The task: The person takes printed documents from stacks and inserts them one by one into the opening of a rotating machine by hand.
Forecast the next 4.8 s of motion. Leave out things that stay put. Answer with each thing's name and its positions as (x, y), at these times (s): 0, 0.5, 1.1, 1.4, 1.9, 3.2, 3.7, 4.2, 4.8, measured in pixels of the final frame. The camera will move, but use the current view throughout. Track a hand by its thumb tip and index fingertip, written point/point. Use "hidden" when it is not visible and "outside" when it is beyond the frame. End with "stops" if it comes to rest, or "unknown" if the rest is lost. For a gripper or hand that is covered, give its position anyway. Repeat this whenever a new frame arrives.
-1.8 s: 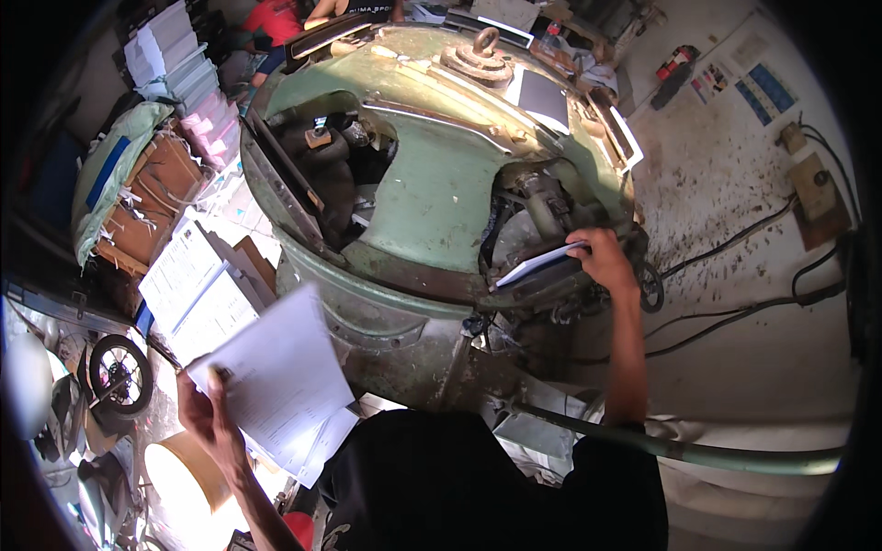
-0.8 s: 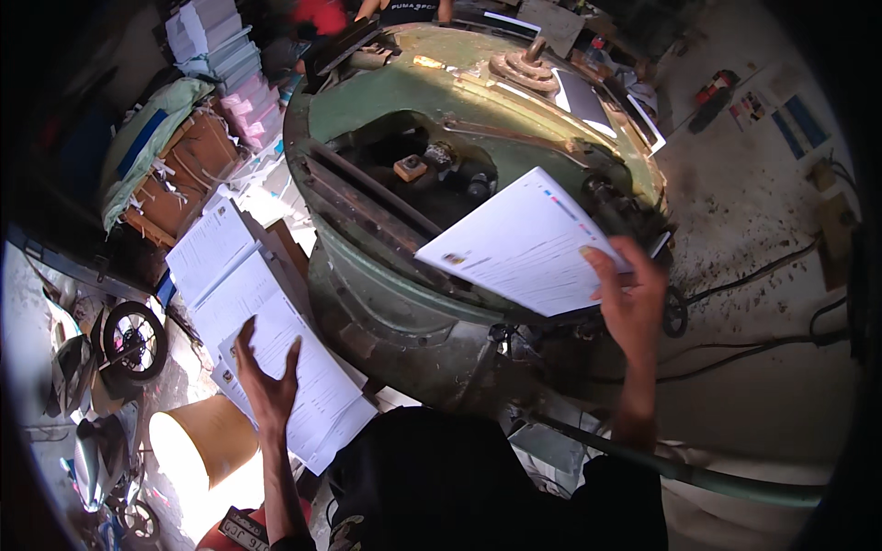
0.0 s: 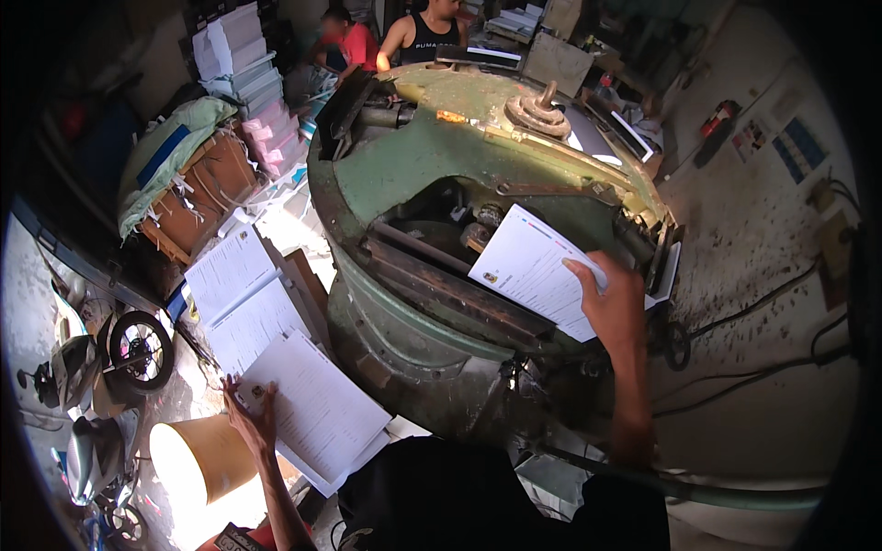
white printed document: (537, 269) (530, 269) (556, 291) (571, 296) (568, 312) hidden hidden (674, 254) (674, 254)
white printed document: (314, 402) (314, 397) (313, 398) (314, 397) (314, 403) (550, 282) (556, 256) (527, 259) (555, 290)
left hand: (270, 387)/(236, 379) (263, 385)/(240, 380) (264, 384)/(240, 379) (262, 383)/(239, 380) (257, 383)/(234, 379) (455, 432)/(428, 397) (452, 432)/(435, 391) (451, 433)/(433, 395) (449, 434)/(433, 398)
right hand: (576, 263)/(583, 261) (560, 264)/(568, 264) (573, 289)/(580, 285) (593, 294)/(598, 286) (598, 306)/(599, 299) (605, 298)/(609, 285) (607, 265)/(613, 257) (565, 255)/(577, 243) (586, 285)/(590, 273)

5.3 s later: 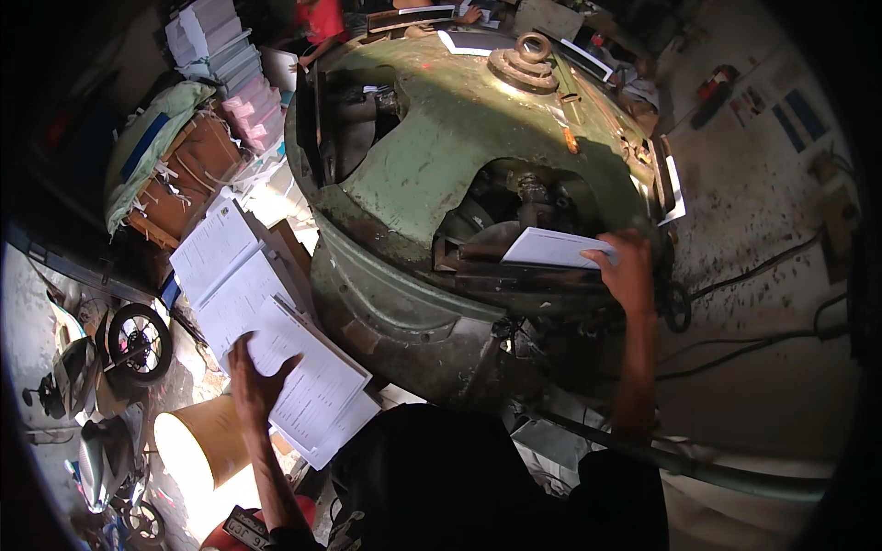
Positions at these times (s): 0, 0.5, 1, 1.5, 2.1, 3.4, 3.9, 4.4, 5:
white printed document: (557, 249) (571, 258) (562, 274) (676, 181) stops
white printed document: (298, 369) (293, 368) (323, 347) (423, 331) (514, 217) (509, 233) (543, 242) (566, 259) (566, 271)
white printed document: hidden hidden (282, 372) (282, 372) (282, 372) (299, 370) (299, 371) (294, 360) (306, 342)
left hand: (296, 360)/(251, 332) (261, 369)/(211, 344) (249, 358)/(258, 354) (332, 314)/(357, 303) (437, 394)/(423, 362) (283, 390)/(228, 355) (283, 391)/(228, 356) (227, 349)/(217, 341) (203, 362)/(210, 348)
right hand: (589, 253)/(597, 239) (609, 256)/(614, 245) (585, 259)/(591, 242) (540, 298)/(526, 286) (578, 224)/(586, 215) (537, 241)/(544, 233) (583, 245)/(589, 239) (605, 258)/(612, 249) (602, 265)/(603, 253)

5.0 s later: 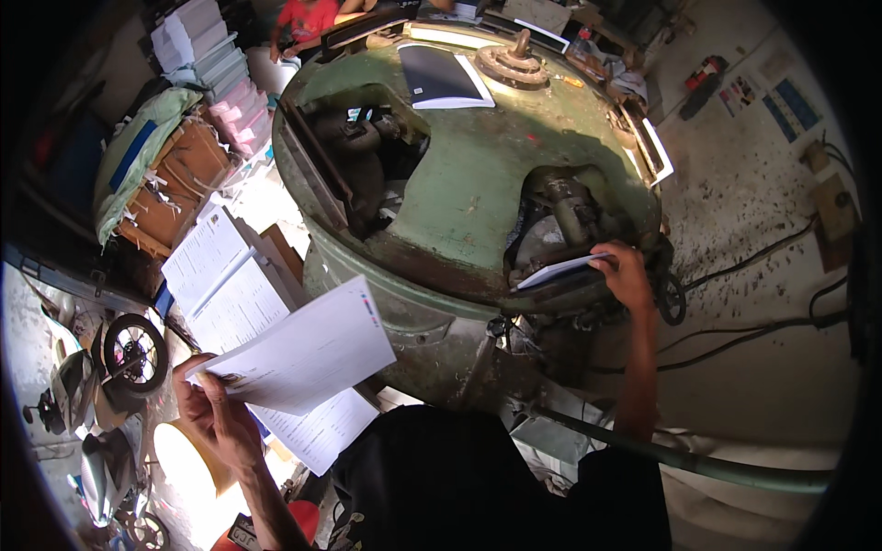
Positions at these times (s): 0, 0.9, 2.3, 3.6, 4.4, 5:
white printed document: (560, 270) hidden (671, 188) stops
white printed document: (303, 351) (532, 237) (490, 222) (566, 261) (579, 272) hidden
white printed document: (320, 427) (320, 427) (308, 394) (303, 395) (315, 387) (467, 273)
left hand: (201, 375)/(207, 361) outside/(292, 526) (298, 410)/(230, 374) (284, 380)/(213, 375) (263, 369)/(241, 362) (403, 344)/(372, 301)
right hand: (595, 263)/(596, 251) (596, 258)/(605, 245) (529, 233)/(538, 231) (596, 258)/(601, 248) (575, 261)/(579, 243) (552, 264)/(550, 253)

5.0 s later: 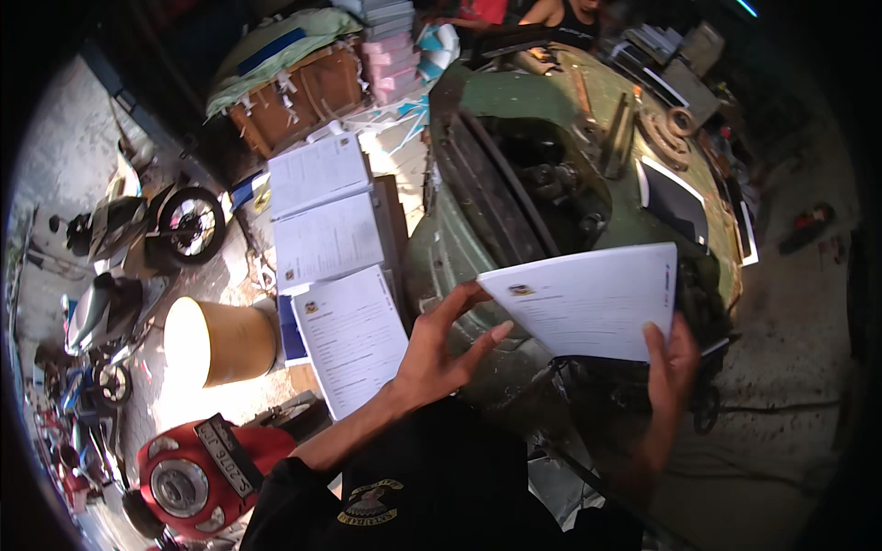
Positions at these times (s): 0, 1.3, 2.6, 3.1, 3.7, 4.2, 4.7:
white printed document: (586, 300) (652, 289) (654, 325) (643, 336) (769, 294) stops
white printed document: (351, 337) (359, 339) (356, 341) (361, 338) (553, 313) (619, 321) (674, 304)
left hand: (504, 335)/(493, 286) (342, 321)/(291, 311) (334, 318)/(291, 310) (311, 306)/(297, 306) (474, 275)/(463, 258) (356, 316)/(302, 281) (330, 331)/(297, 288)
right hand: (648, 326)/(649, 316) (682, 318)/(690, 307) (676, 340)/(683, 335) (671, 348)/(675, 337) (612, 368)/(620, 307) (680, 344)/(686, 335) (715, 343)/(724, 335)

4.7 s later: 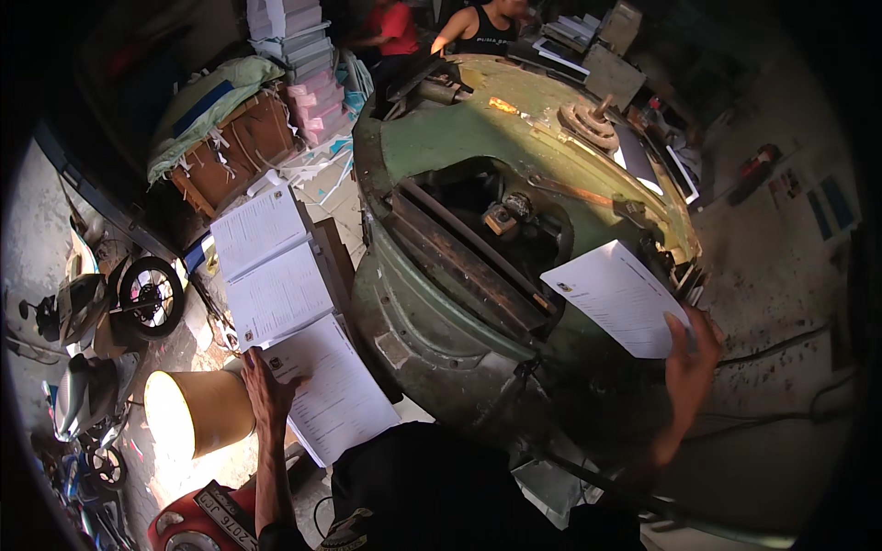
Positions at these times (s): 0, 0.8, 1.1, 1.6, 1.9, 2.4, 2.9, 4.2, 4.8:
white printed document: (617, 296) (588, 289) (586, 295) (593, 307) (592, 309) (591, 306) (597, 312) stops
left hand: (299, 381)/(259, 346) (303, 358)/(269, 335) (311, 357)/(271, 338) (310, 359)/(272, 338) (308, 360)/(271, 339) (309, 358)/(272, 338) (307, 354)/(271, 339) (306, 356)/(272, 341) (315, 352)/(277, 340)
right hand: (673, 319)/(682, 309) (637, 300)/(641, 289) (625, 308)/(628, 308) (628, 314)/(632, 313) (626, 317)/(631, 313) (628, 313)/(637, 304) (607, 315)/(623, 314) (602, 320)/(621, 316) (605, 320)/(626, 311)

